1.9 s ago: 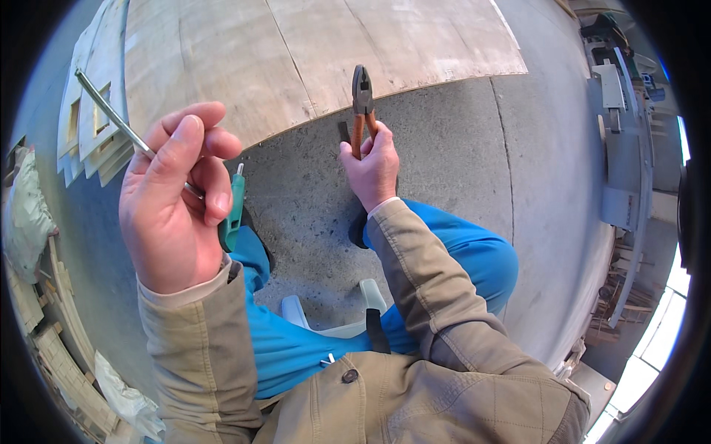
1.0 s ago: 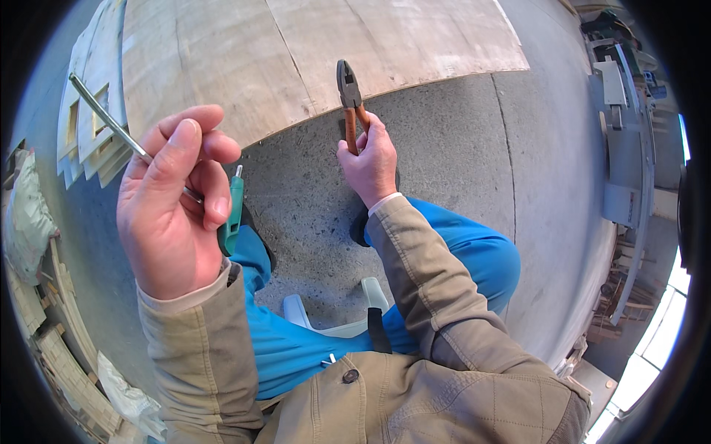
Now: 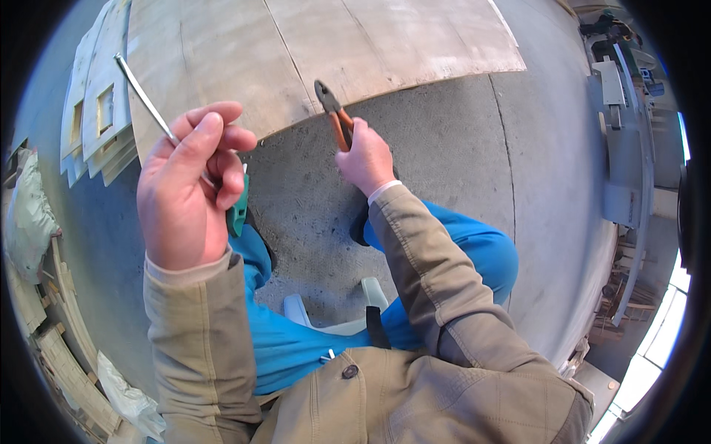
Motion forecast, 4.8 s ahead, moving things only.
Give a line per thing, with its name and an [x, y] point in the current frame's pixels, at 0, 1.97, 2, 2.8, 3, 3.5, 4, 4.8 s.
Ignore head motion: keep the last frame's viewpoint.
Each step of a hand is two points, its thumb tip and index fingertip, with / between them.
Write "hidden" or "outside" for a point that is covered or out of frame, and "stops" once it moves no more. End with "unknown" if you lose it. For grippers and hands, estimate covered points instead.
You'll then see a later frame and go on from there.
orange-handled pliers: [336, 114] [394, 126] [385, 126] [358, 122] [369, 136] [415, 162] [477, 142] [497, 150]
green T-handle screwdriver: [185, 155] [324, 151] [323, 152] [320, 183] [315, 185] [285, 197] [249, 208] [240, 173]
left hand: [204, 111]/[229, 106] [327, 140]/[335, 146] [327, 140]/[336, 147] [327, 178]/[331, 180] [322, 178]/[327, 180] [294, 185]/[300, 183] [264, 186]/[265, 186] [232, 139]/[244, 148]
right hand: [343, 149]/[355, 123] [415, 148]/[416, 120] [410, 146]/[407, 120] [395, 136]/[382, 115] [406, 146]/[394, 126] [428, 195]/[436, 164] [452, 175]/[456, 154] [475, 163]/[478, 157]

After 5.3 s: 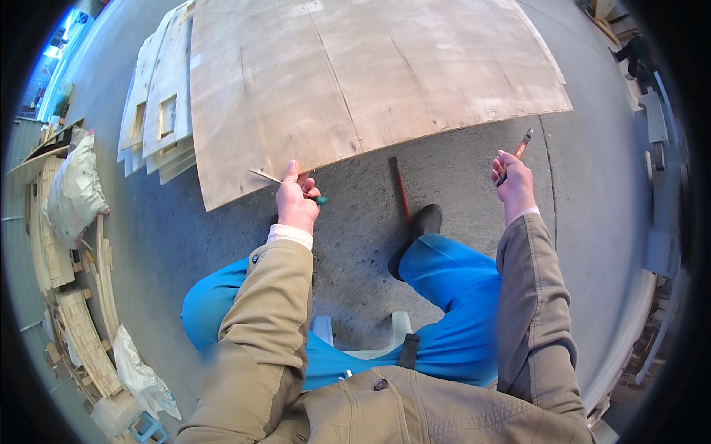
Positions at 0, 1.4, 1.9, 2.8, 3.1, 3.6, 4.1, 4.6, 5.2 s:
orange-handled pliers: [519, 153] [449, 166] [416, 216] [264, 227] stops
green T-handle screwdriver: [288, 185] [239, 204] [201, 218] [142, 203] [141, 206] [146, 205] stops
large plywood sheet: [350, 61] [306, 92] [275, 118] stops
left hand: [290, 160]/[297, 166] [242, 184]/[248, 188] [196, 194]/[200, 193] [132, 174]/[143, 165] [132, 180]/[144, 168] [137, 178]/[150, 166] stops
right hand: [500, 151]/[501, 155] [427, 161]/[431, 158] [398, 216]/[396, 210] [273, 252]/[257, 244] [272, 252]/[255, 244] [272, 250]/[253, 242] [263, 245]/[259, 244] stops

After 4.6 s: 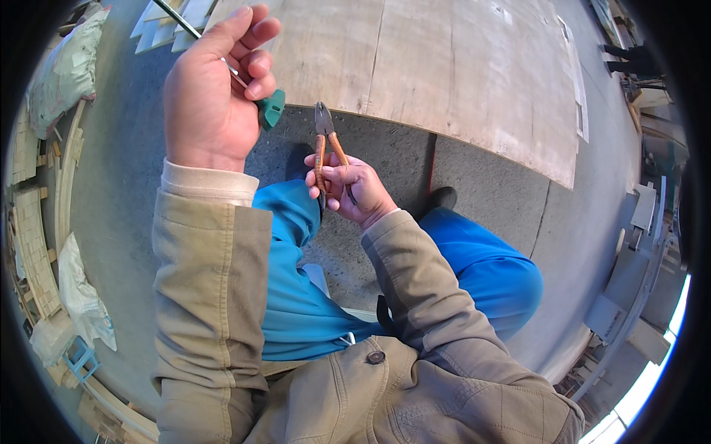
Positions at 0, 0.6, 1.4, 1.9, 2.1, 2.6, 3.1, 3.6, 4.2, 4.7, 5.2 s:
green T-handle screwdriver: [220, 58] [225, 57] [229, 57] [232, 57] [234, 57] [237, 57] [241, 55] [239, 56] [236, 58] [242, 60] [247, 60]
left hand: [235, 15]/[258, 13] [240, 15]/[263, 13] [251, 12]/[272, 13] unknown
right hand: [326, 170]/[311, 160] [325, 173]/[313, 165] [328, 181]/[311, 167] [331, 180]/[313, 165] [330, 178]/[315, 166] [342, 170]/[332, 166] [335, 167]/[320, 165] [332, 185]/[315, 169] [332, 179]/[306, 164] [328, 178]/[301, 163] [330, 176]/[300, 160]

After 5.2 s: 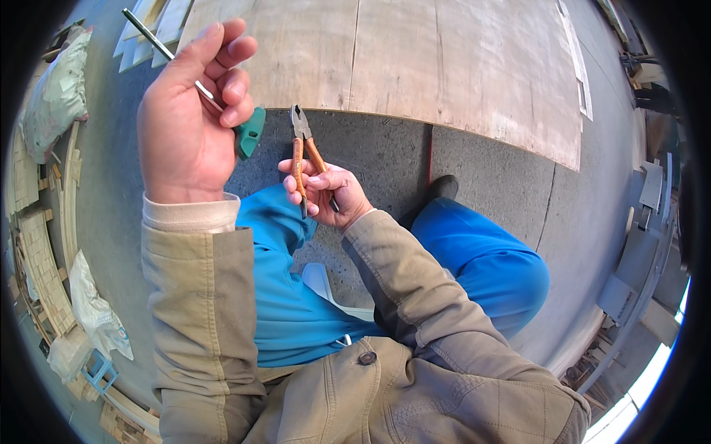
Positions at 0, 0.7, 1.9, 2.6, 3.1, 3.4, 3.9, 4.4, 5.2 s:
left hand: [207, 32]/[236, 29] [203, 32]/[237, 25] [203, 33]/[239, 25] [199, 34]/[235, 26] [201, 34]/[236, 27] [201, 33]/[237, 25] [200, 33]/[236, 25] [201, 34]/[237, 26] [214, 26]/[251, 21]
right hand: [314, 179]/[283, 165] [308, 168]/[286, 170] [299, 182]/[291, 175] [307, 180]/[297, 172] [310, 176]/[298, 168] [311, 176]/[301, 167] [313, 175]/[301, 169] [306, 175]/[314, 174] [304, 179]/[308, 179]

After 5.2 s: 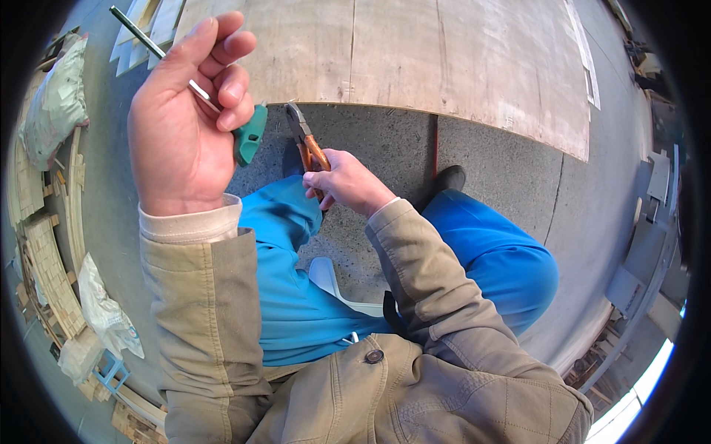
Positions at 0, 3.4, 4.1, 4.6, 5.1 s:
orange-handled pliers: [308, 144] [296, 142] stops
right hand: [306, 175]/[310, 174] [291, 172]/[292, 164] [290, 170]/[290, 167] [291, 162]/[278, 169] [292, 163]/[277, 168]

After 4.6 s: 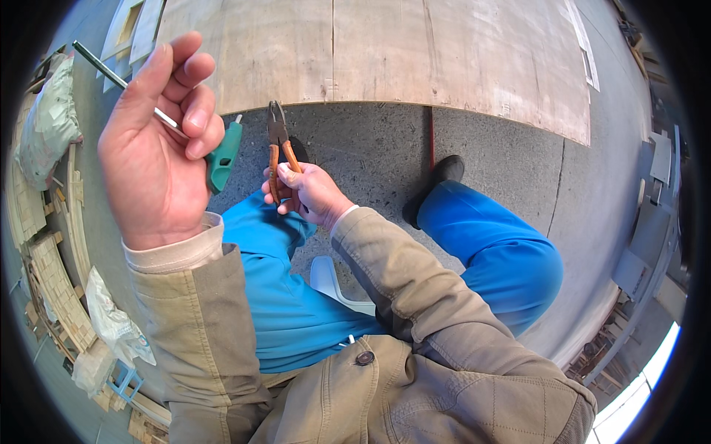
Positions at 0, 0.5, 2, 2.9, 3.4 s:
orange-handled pliers: [280, 147] [280, 146] [285, 152] [347, 106] [337, 95]
green T-handle screwdriver: [158, 112] [158, 112] [153, 118] [150, 122] [145, 122]
right hand: [280, 165]/[268, 173] [281, 167]/[266, 173] [280, 167]/[268, 173] [373, 129]/[371, 109] [370, 97]/[364, 68]

